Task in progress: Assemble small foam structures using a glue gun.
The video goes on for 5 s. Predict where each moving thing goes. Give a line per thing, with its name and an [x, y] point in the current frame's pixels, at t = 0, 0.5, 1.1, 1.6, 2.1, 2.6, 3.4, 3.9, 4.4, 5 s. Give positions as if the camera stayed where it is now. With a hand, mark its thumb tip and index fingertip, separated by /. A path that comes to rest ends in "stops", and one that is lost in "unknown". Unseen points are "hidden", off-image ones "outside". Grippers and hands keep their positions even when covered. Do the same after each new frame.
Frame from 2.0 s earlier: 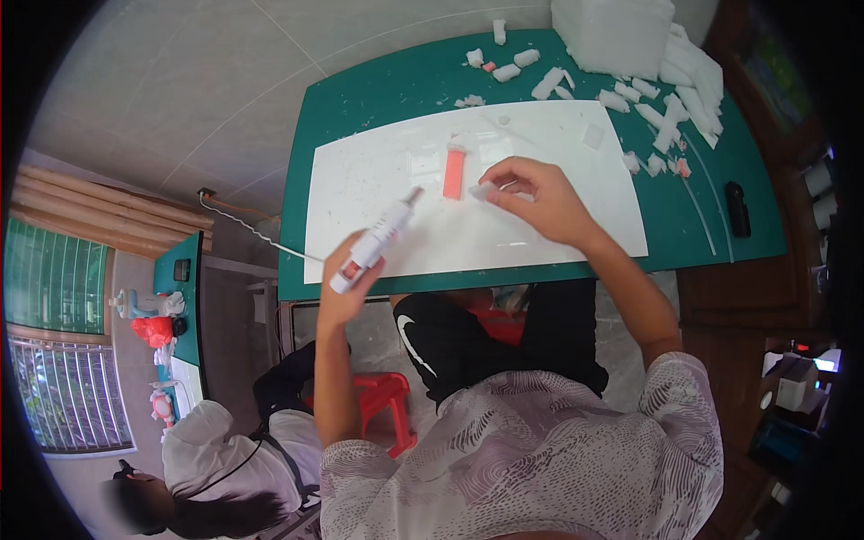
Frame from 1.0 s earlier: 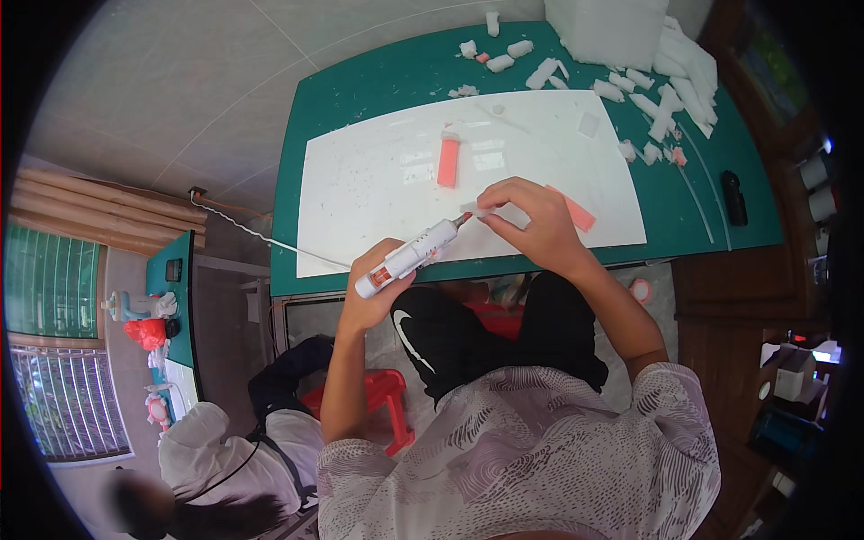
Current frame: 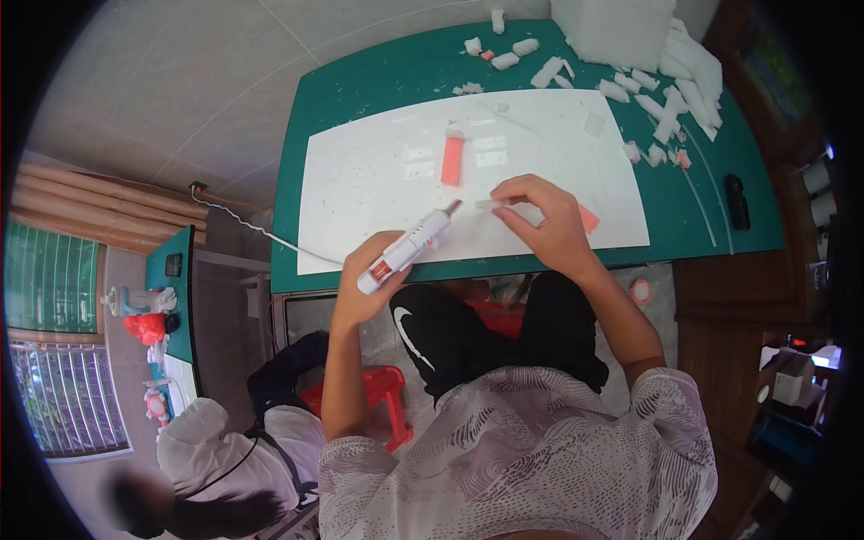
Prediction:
white hot glue gun: [408, 248] [372, 193] stops
pink foam strip with white end: [452, 159] [452, 159] [460, 160] [504, 180] [504, 193] [504, 199] stops
small white foam piece: [489, 204] [539, 186] [534, 177] [527, 185] [529, 191] [528, 196] [529, 199] stops
left hand: [404, 262]/[404, 243] [359, 226]/[352, 190] [462, 185]/[449, 163] [496, 206]/[487, 189] [504, 215]/[502, 197] [506, 216]/[503, 200] [500, 221]/[505, 202] [500, 221]/[505, 204] stops
right hand: [504, 208]/[502, 195] [546, 191]/[546, 170] [541, 178]/[540, 164] [537, 189]/[536, 169] [540, 197]/[537, 173] [537, 202]/[534, 179] [536, 204]/[534, 184] [532, 205]/[529, 186] stops

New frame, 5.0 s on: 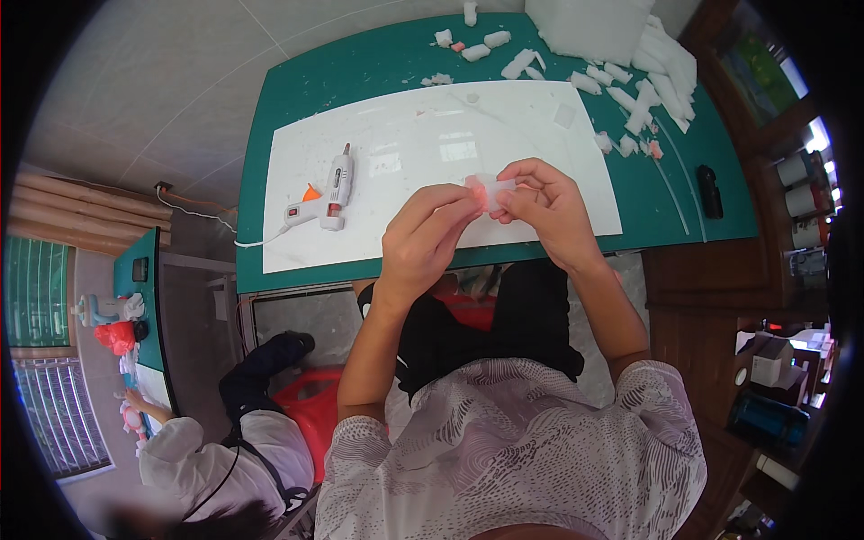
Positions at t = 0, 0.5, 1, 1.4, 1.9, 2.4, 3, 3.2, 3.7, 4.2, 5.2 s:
pink foam strip with white end: [477, 192] [480, 192] [480, 193] [484, 191] [484, 208] [475, 188] [481, 209] [480, 211] [476, 208] [475, 212] [465, 214]
small white foam piece: [498, 193] [503, 195] [502, 197] [504, 197] [482, 189] [444, 166] [447, 198] [444, 200] [441, 198] [444, 210] [437, 222]
left hand: [473, 212]/[474, 199] [475, 217]/[481, 205] [474, 218]/[481, 205] [477, 220]/[476, 203] [468, 215]/[446, 179] [444, 193]/[422, 160] [448, 224]/[449, 179] [449, 225]/[444, 183] [449, 223]/[439, 181] [449, 227]/[448, 196] [429, 242]/[425, 195]
right hand: [503, 198]/[497, 179] [506, 199]/[502, 180] [505, 202]/[501, 183] [508, 202]/[502, 182] [510, 194]/[504, 168] [515, 208]/[514, 157] [513, 222]/[502, 188] [512, 223]/[501, 190] [510, 221]/[504, 187] [517, 230]/[510, 195] [544, 208]/[541, 181]

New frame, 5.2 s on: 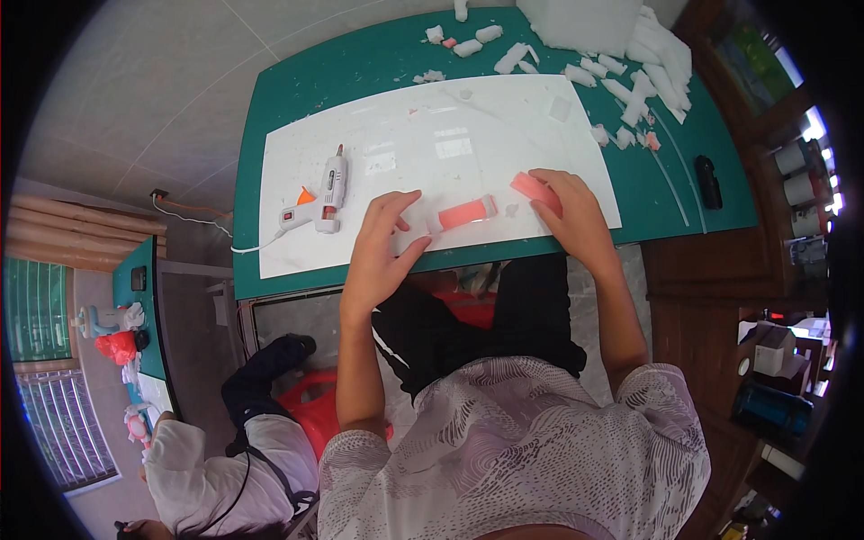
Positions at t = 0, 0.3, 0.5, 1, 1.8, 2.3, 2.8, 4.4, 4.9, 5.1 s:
white hot glue gun: [332, 188] [332, 188] [332, 188] [324, 194] [361, 241] [343, 239] [335, 243] [359, 241] [392, 271] [392, 270]
pink foam strip with white end: [462, 213] [462, 213] [462, 213] [462, 213] [466, 227] [456, 243] [448, 144] [462, 141] stops
small white foam piece: [433, 223] [433, 223] [433, 223] [433, 223] [461, 264] [457, 265] [429, 162] [440, 162] stops
plain pink foam strip: [536, 192] [543, 186] [552, 185] [533, 186] [518, 202] [457, 221] [440, 132] [444, 202] [450, 183] [451, 184]
left hand: [425, 243]/[419, 195] [332, 241]/[329, 202] [292, 235]/[303, 198] [306, 226]/[307, 198] [350, 260]/[342, 234] [336, 260]/[329, 234] [337, 257]/[332, 230] [351, 264]/[344, 242] [381, 284]/[375, 259] [382, 283]/[374, 261]
right hand: [540, 204]/[537, 177] [548, 197]/[546, 171] [555, 190]/[551, 164] [541, 183]/[526, 171] [523, 204]/[511, 180] [451, 218]/[445, 201] [448, 144]/[445, 116] [451, 196]/[434, 187] [462, 177]/[447, 151] [464, 177]/[447, 150]

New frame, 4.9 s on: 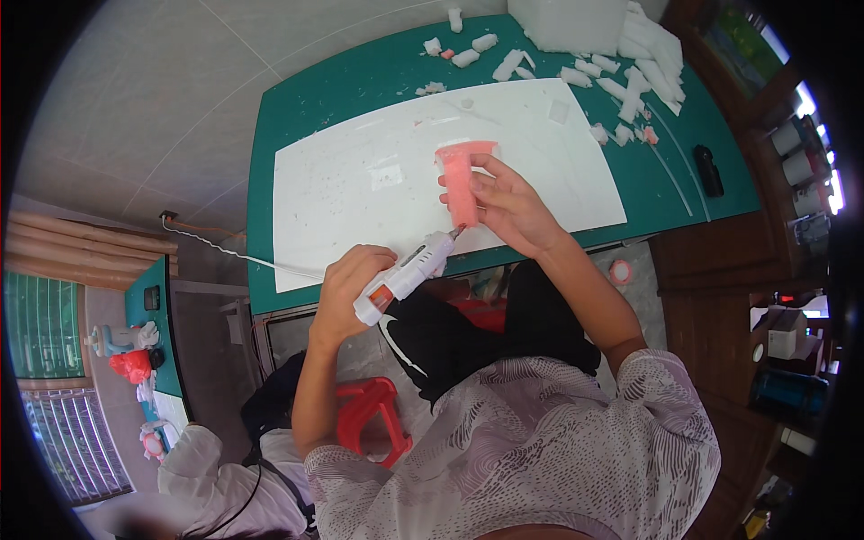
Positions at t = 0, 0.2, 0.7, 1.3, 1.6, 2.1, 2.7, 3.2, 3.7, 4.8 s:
white hot glue gun: [409, 275] [409, 275] [400, 275] [358, 215] [382, 200] stops
plain pink foam strip: [460, 189] [461, 190] [465, 190] [564, 151] [566, 163] [573, 169] [578, 169] [572, 168] [573, 168] [581, 181]
left hand: [398, 290]/[391, 266] [399, 290]/[390, 268] [392, 288]/[383, 271] [338, 245]/[341, 215] [330, 246]/[339, 212] [442, 193]/[446, 151] [455, 175]/[448, 154] [471, 191]/[451, 152] [466, 191]/[446, 149] [491, 132]/[495, 124]
right hand: [471, 182]/[455, 159] [473, 182]/[455, 158] [476, 182]/[456, 159] [580, 148]/[563, 128] [581, 158]/[564, 141] [587, 165]/[571, 149] [592, 165]/[575, 149] [585, 160]/[566, 147] [585, 161]/[570, 148] [595, 175]/[578, 163]

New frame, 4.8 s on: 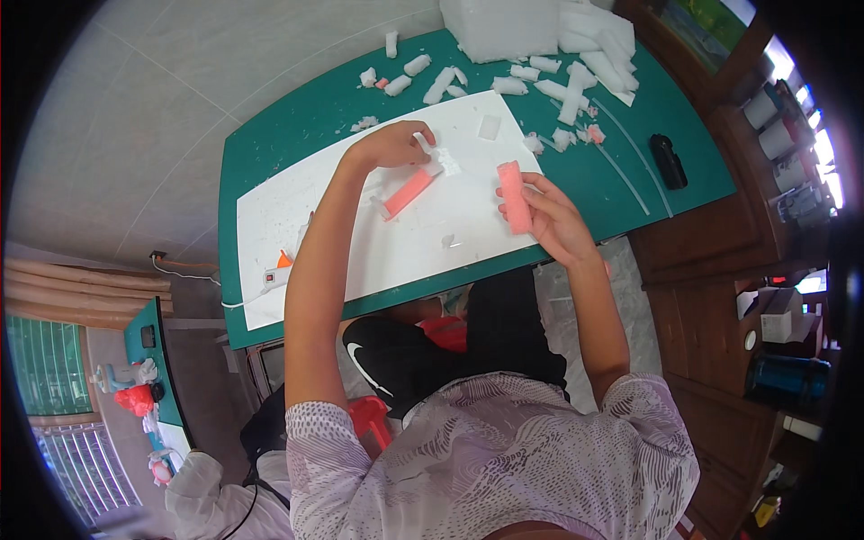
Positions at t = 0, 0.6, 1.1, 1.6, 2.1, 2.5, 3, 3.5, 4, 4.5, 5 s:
pink foam strip with white end: [408, 193] [409, 193] [409, 191] [409, 192] [410, 194] [410, 195] [410, 194] [422, 207] [426, 204] [424, 222] [427, 242]
small white foam piece: [381, 209] [383, 200] [384, 196] [386, 198] [387, 202] [387, 201] [387, 203] [410, 227] [414, 226] [435, 247] [452, 269]
plain pink foam strip: [514, 197] [508, 199] [507, 198] [506, 197] [505, 196] [503, 198] [502, 199] [501, 200] [503, 200] [507, 202] [501, 211]
left hand: [425, 158]/[430, 149] [414, 171]/[428, 164] [412, 170]/[421, 167] [413, 173]/[421, 168] [412, 174]/[419, 169] [418, 173]/[422, 170] [412, 174]/[421, 169] [407, 181]/[429, 161] [414, 194]/[435, 169] [422, 207]/[431, 189] [426, 233]/[426, 202]

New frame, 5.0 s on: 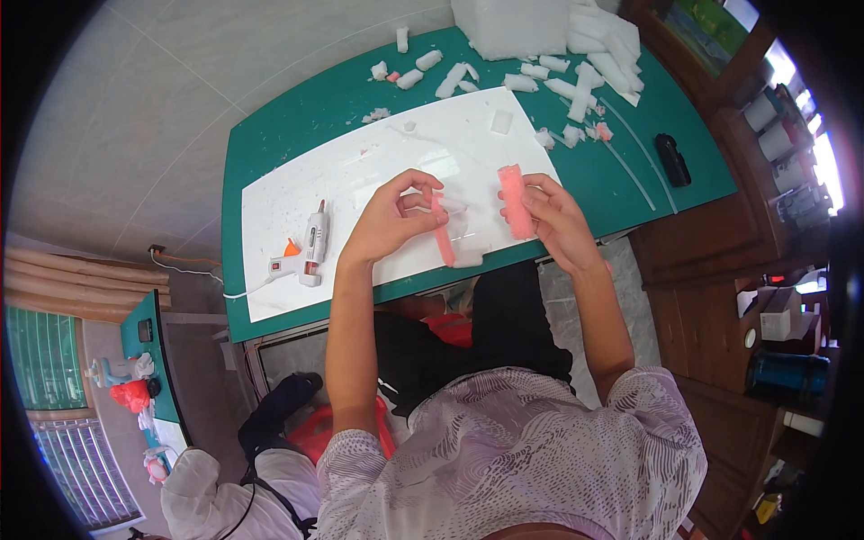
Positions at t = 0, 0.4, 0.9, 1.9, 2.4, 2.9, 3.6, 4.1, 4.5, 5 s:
pink foam strip with white end: [441, 231] [443, 223] [449, 238] [446, 238] [450, 241] [453, 243] [458, 278] [460, 271] [458, 261] [472, 261]
small white foam piece: [467, 258] [465, 245] [475, 259] [481, 251] [482, 251] [484, 251] [488, 277] [496, 259] [495, 242] [513, 245]
plain pink foam strip: [516, 202] [513, 214] [498, 219] [494, 221] [485, 216] [483, 215] [474, 239] [468, 231] [458, 219] [470, 222]
left hand: [441, 222]/[441, 191] [451, 232]/[443, 192] [453, 237]/[449, 206] [433, 220]/[429, 201] unknown
right hand: [526, 194]/[515, 183] [526, 206]/[512, 185] [507, 216]/[498, 191] [501, 229]/[495, 204] [493, 229]/[486, 207] [489, 229]/[483, 205] [484, 249]/[466, 224] [501, 241]/[489, 207] [500, 259]/[495, 211] [501, 264]/[500, 215]

